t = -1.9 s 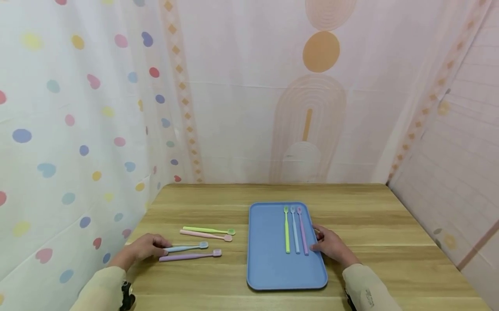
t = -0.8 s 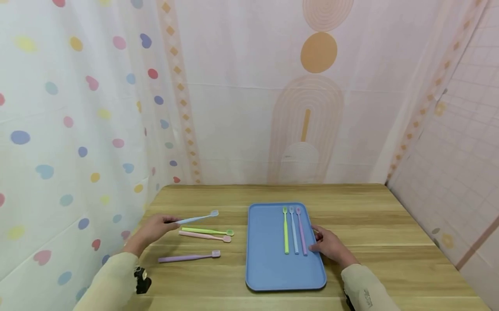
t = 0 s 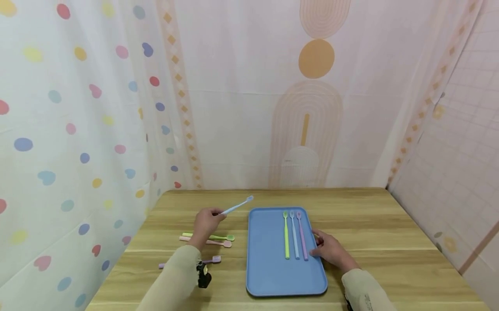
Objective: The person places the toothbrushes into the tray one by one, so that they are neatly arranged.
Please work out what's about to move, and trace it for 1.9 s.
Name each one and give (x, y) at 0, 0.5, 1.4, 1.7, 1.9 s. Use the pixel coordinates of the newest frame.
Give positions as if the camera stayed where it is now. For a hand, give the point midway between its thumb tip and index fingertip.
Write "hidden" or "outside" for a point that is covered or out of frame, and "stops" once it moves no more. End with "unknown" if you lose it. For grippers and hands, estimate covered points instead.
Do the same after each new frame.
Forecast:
light blue toothbrush: (232, 208) (248, 206) (273, 227) (275, 229) (277, 230)
left hand: (214, 213) (235, 213) (262, 230) (263, 233) (265, 234)

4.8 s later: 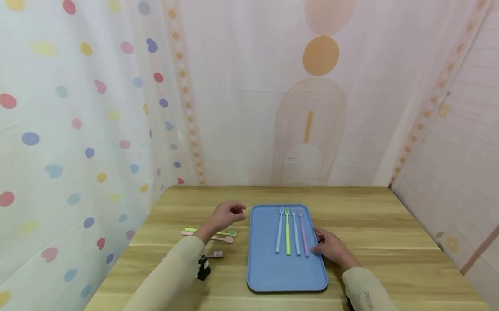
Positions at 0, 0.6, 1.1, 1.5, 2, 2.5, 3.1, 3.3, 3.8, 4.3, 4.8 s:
purple toothbrush: (207, 256) (207, 256) (207, 256) (194, 255) (194, 254) (200, 249) (217, 231) (223, 228) (235, 220) (248, 218) (259, 215)
left hand: (236, 212) (196, 241) (188, 252) (188, 254) (188, 255) (191, 249) (206, 233) (212, 230) (226, 222) (238, 220) (249, 217)

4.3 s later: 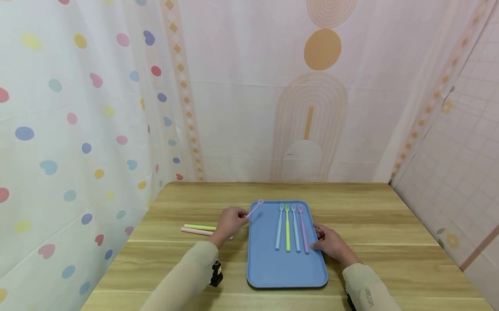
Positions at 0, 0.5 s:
purple toothbrush: (248, 216) (260, 213)
left hand: (238, 217) (249, 214)

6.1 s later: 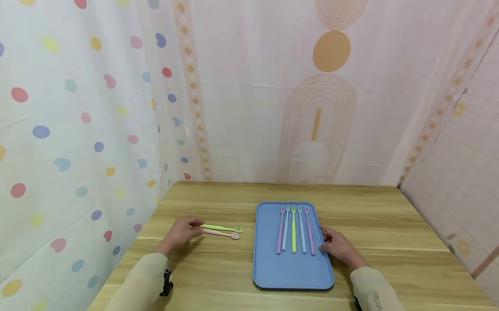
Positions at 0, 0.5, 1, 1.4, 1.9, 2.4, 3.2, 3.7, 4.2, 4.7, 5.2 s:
pink toothbrush: (214, 232) (214, 233) (213, 236) (213, 237) (215, 236) (226, 228) (248, 219) (264, 223) (272, 225) (274, 231) (275, 234)
left hand: (193, 226) (196, 227) (197, 234) (198, 237) (199, 237) (210, 231) (234, 223) (252, 225) (261, 227) (263, 231) (264, 236)

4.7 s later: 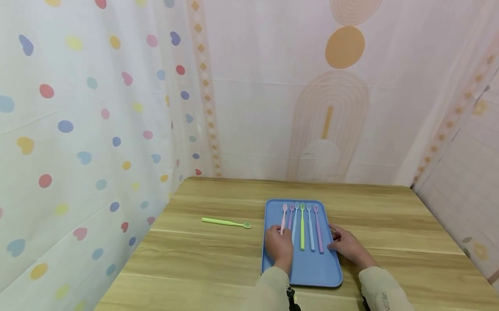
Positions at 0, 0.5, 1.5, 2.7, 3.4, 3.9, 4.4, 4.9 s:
left hand: (272, 228) (273, 232) (266, 215) (233, 206) (213, 208) (210, 209) (211, 213) (209, 221)

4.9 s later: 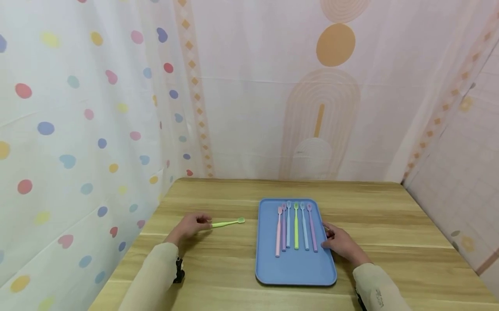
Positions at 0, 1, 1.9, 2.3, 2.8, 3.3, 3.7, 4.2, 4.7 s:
lime green toothbrush: (220, 225) (219, 225) (228, 217) (236, 217) (244, 217) (259, 217) (268, 221) (271, 227) (271, 230)
left hand: (201, 223) (200, 230) (213, 220) (221, 220) (232, 220) (248, 220) (257, 223) (259, 230) (259, 232)

